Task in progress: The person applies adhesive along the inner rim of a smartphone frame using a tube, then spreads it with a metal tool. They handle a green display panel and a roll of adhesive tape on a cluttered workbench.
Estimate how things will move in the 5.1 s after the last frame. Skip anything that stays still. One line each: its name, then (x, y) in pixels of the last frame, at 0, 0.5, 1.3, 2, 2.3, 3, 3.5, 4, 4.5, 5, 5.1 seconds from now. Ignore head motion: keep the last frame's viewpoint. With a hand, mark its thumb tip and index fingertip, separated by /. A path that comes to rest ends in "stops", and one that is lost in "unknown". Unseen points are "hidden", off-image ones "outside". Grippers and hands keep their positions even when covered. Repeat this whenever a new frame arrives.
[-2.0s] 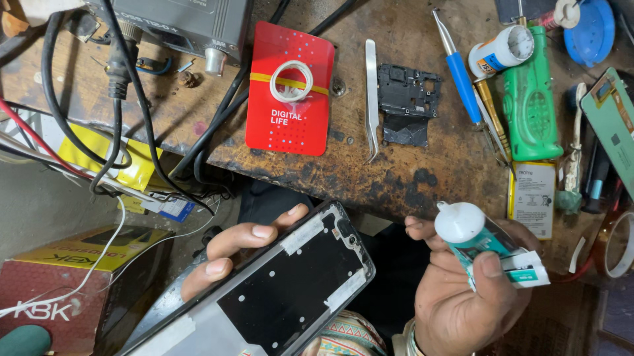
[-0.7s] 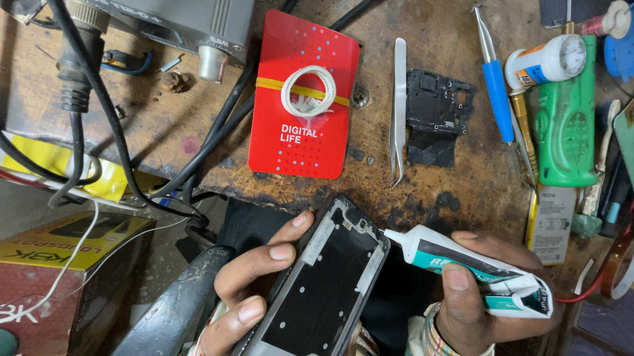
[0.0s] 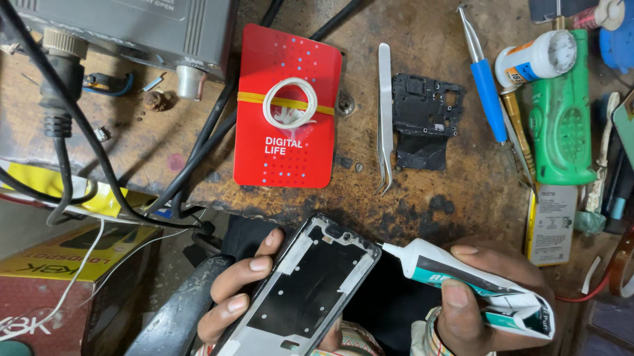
black smartphone frame: (292, 302) (309, 300) (313, 308) (312, 311) (313, 309) (310, 306) (310, 305) (307, 308) (308, 309) (297, 308) (297, 308)
white and teal adhesive tube: (471, 282) (459, 284) (465, 282) (468, 285) (470, 285) (469, 286) (468, 287) (466, 288) (467, 289) (469, 295) (469, 296)
left hand: (340, 297)/(242, 286) (321, 292)/(266, 263) (314, 295)/(271, 278) (322, 305)/(247, 303) (323, 304)/(248, 299) (327, 301)/(286, 259) (330, 298)/(281, 260) (334, 302)/(275, 267) (340, 304)/(270, 272) (327, 286)/(264, 265) (325, 284)/(265, 260)

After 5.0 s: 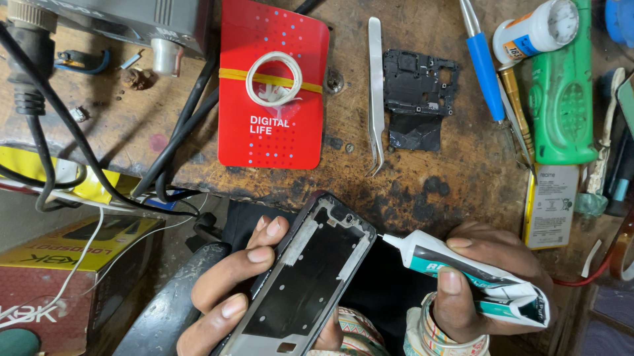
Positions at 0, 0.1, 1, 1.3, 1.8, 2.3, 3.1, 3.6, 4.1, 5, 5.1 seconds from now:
black smartphone frame: (293, 289) (293, 289) (311, 283) (341, 282) (327, 272) (320, 271) stops
white and teal adhesive tube: (469, 275) (468, 276) (561, 269) (537, 266) (515, 252) (475, 256) (469, 263) (463, 267) (458, 273) (449, 281) (448, 281)
left hand: (324, 267)/(260, 246) (322, 265)/(261, 241) (382, 305)/(325, 285) (406, 342)/(362, 302) (274, 302)/(320, 220) (256, 301)/(331, 246) stops
right hand: (452, 263)/(474, 244) (453, 264)/(474, 244) (570, 285)/(546, 248) (544, 280)/(547, 242) (512, 250)/(522, 221) (467, 251)/(482, 227) (457, 254)/(474, 233) (447, 257)/(468, 238) (445, 264)/(464, 239) (432, 271)/(449, 243) (429, 273)/(449, 245)

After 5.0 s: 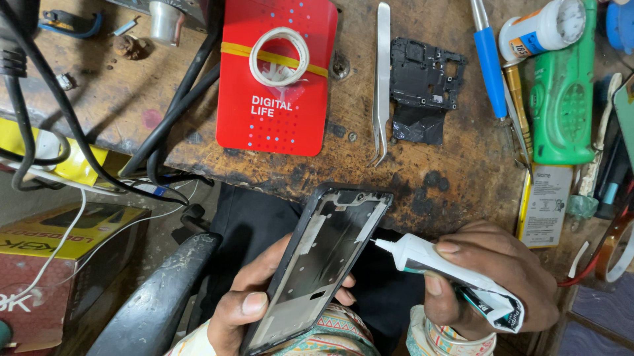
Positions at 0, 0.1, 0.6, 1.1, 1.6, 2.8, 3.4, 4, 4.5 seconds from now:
black smartphone frame: (317, 266) (317, 266) (317, 266) (318, 267) (325, 266) (315, 259) (276, 274) (275, 305) (309, 271)
white and teal adhesive tube: (454, 277) (453, 277) (447, 282) (443, 286) (528, 244) (447, 280) (447, 297) (437, 318) (449, 312)
left hand: (255, 295)/(328, 237) (255, 297)/(328, 236) (256, 299)/(330, 238) (255, 299)/(331, 239) (261, 306)/(323, 229) (242, 315)/(301, 218) outside/(291, 207) outside/(306, 220) (246, 353)/(284, 228)
right hand: (437, 267)/(454, 239) (434, 269)/(454, 240) (426, 273)/(447, 245) (421, 282)/(438, 254) (553, 296)/(516, 229) (467, 332)/(470, 245) (444, 306)/(467, 274) (428, 315)/(453, 287) (444, 317)/(451, 280)

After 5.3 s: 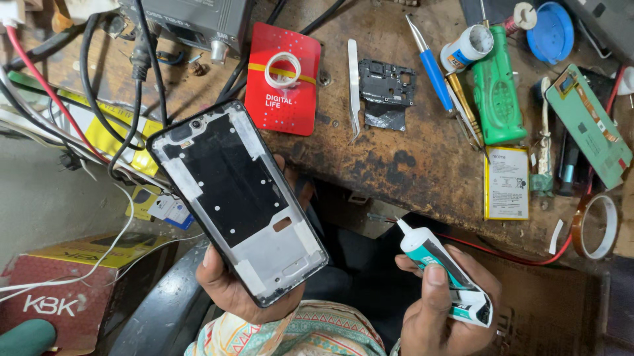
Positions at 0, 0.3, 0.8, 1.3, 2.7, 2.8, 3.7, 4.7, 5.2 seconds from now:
black smartphone frame: (240, 201) (255, 215) (306, 198) (310, 193) stops
white and teal adhesive tube: (444, 271) (439, 266) (417, 209) (407, 201) (404, 210) (404, 210) (402, 201) (395, 214) (393, 222)
left hand: (206, 251)/(231, 169) (217, 252)/(266, 183) (266, 214)/(305, 163) (270, 209)/(307, 168) (272, 209)/(308, 168) (272, 209)/(308, 168) (270, 213)/(303, 162) (277, 215)/(307, 163) (276, 213)/(307, 162)
right hand: (438, 268)/(455, 251) (428, 264)/(446, 248) (407, 207)/(421, 191) (394, 195)/(413, 184) (392, 203)/(408, 190) (392, 202)/(408, 190) (401, 214)/(428, 186) (396, 225)/(431, 193) (394, 231)/(435, 198)

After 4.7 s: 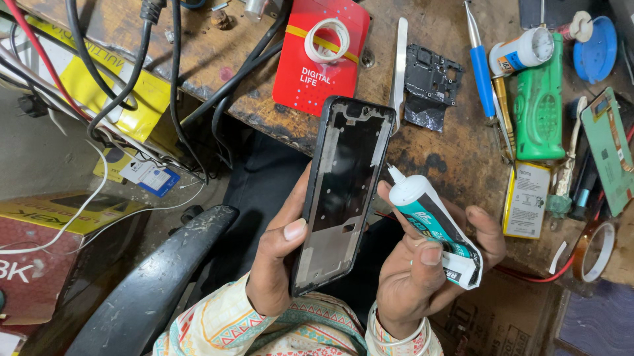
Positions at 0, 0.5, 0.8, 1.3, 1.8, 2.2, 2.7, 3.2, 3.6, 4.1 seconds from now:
black smartphone frame: (341, 194) (340, 191) (335, 186) (335, 182) stops
white and teal adhesive tube: (435, 226) (428, 235) (480, 241) (440, 228) (436, 226) (436, 226) (433, 231) (432, 235) (430, 239) (428, 243)
left hand: (303, 218)/(331, 153) (303, 215)/(332, 151) (295, 212)/(322, 149) (297, 208)/(324, 146) stops
right hand: (439, 242)/(477, 207) (434, 247)/(478, 213) (470, 242)/(490, 218) (429, 221)/(446, 210) (422, 220)/(440, 210) (423, 218)/(441, 209) (423, 223)/(437, 211) (419, 228)/(434, 214) (417, 231)/(434, 216) (416, 235)/(433, 219)

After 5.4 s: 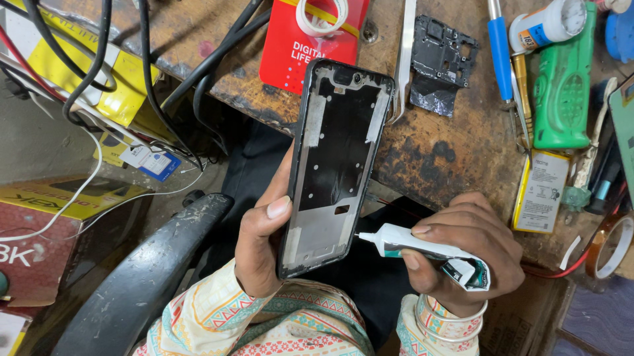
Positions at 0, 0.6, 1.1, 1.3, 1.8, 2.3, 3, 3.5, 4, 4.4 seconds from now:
black smartphone frame: (334, 168) (333, 168) (334, 167) (335, 167) (334, 166) (333, 165) (328, 184) (362, 212) (377, 228) (397, 254)
white and teal adhesive tube: (430, 250) (425, 255) (424, 259) (424, 260) (421, 263) (428, 255) (517, 203) (515, 196) (530, 207) (527, 203)
left hand: (287, 197)/(317, 129) (288, 197)/(317, 130) (289, 196)/(315, 130) (289, 196)/(316, 131) (288, 194)/(316, 132) (288, 192)/(315, 127) (253, 204)/(322, 144) (277, 206)/(392, 187) (294, 210)/(415, 215) (306, 248)/(414, 215)
right hand: (408, 245)/(429, 227) (403, 247)/(422, 228) (402, 254)/(421, 236) (400, 254)/(418, 238) (397, 260)/(414, 242) (410, 249)/(429, 231) (519, 214)/(548, 200) (516, 208)/(540, 205) (531, 221)/(555, 214) (526, 215)/(541, 215)

